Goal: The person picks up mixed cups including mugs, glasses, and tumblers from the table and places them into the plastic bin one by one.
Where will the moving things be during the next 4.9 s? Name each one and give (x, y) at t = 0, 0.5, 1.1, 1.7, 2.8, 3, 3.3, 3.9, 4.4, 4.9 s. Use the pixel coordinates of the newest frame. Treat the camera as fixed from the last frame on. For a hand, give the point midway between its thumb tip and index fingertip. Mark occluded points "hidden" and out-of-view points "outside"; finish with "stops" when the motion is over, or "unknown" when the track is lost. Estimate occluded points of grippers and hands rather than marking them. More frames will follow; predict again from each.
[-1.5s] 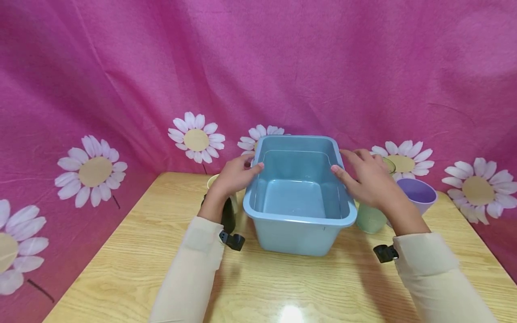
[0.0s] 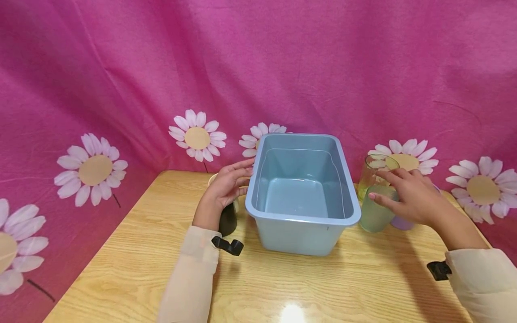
translucent teal tumbler: (378, 209) (378, 209) (378, 209) (376, 210) (380, 202) (381, 195) (387, 186) (393, 174) (392, 165) (389, 156)
right hand: (370, 184) (362, 193) (364, 199) (368, 201) (372, 194) (374, 187) (378, 180) (384, 165) (382, 160) (379, 148)

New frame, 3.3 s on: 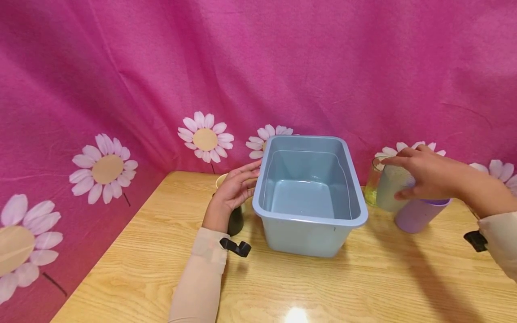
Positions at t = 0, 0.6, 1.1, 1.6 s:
translucent teal tumbler: (395, 187) (401, 174) (399, 165) (396, 155)
right hand: (386, 182) (392, 167) (390, 161) (387, 149)

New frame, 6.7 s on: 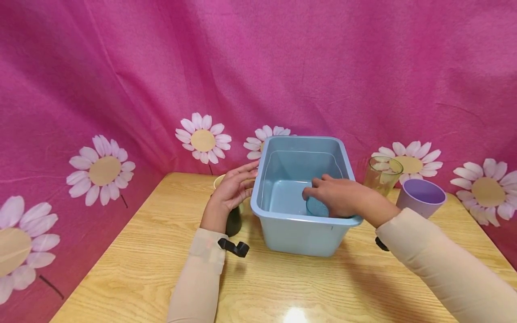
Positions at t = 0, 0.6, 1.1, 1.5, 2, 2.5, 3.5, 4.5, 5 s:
right hand: (315, 208) (314, 208) (310, 201) (314, 192) (330, 180) (350, 175) (399, 174) (404, 189) (404, 190)

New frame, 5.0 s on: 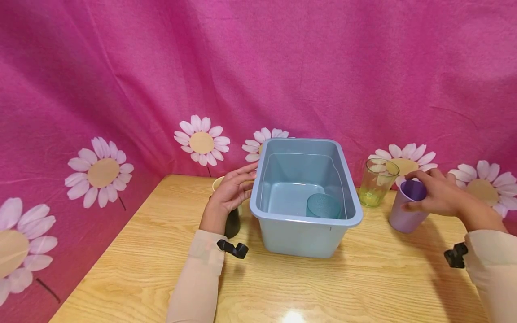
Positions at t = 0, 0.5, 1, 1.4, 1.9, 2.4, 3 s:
purple plastic cup: (410, 205) (413, 207) (421, 203) (426, 197) (431, 182) (436, 162) (427, 145)
right hand: (400, 192) (403, 193) (410, 188) (414, 182) (416, 169) (419, 149) (408, 132)

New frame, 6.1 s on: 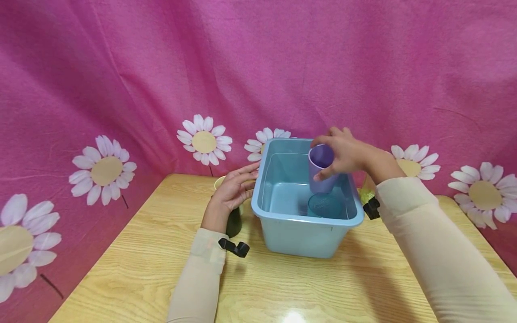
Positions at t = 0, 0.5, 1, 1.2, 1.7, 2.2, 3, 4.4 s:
purple plastic cup: (323, 168) (322, 177) (321, 182) (320, 186) (320, 189) stops
right hand: (314, 164) (313, 175) (313, 181) (312, 183) (312, 189) (312, 191) (310, 188) (335, 164)

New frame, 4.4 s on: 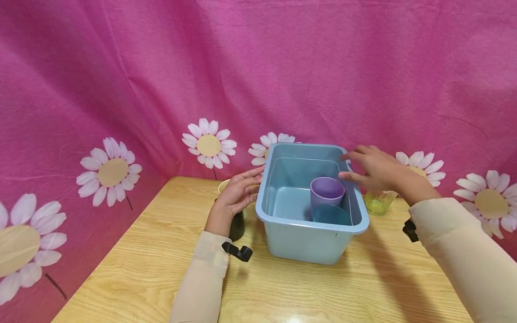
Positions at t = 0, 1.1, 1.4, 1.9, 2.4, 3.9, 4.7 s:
clear yellow-green glass: (381, 195) (381, 195) (381, 195) (383, 191) (383, 189) (390, 162) (392, 143)
right hand: (340, 169) (371, 173) (370, 173) (374, 173) (372, 174) (375, 150) (376, 129)

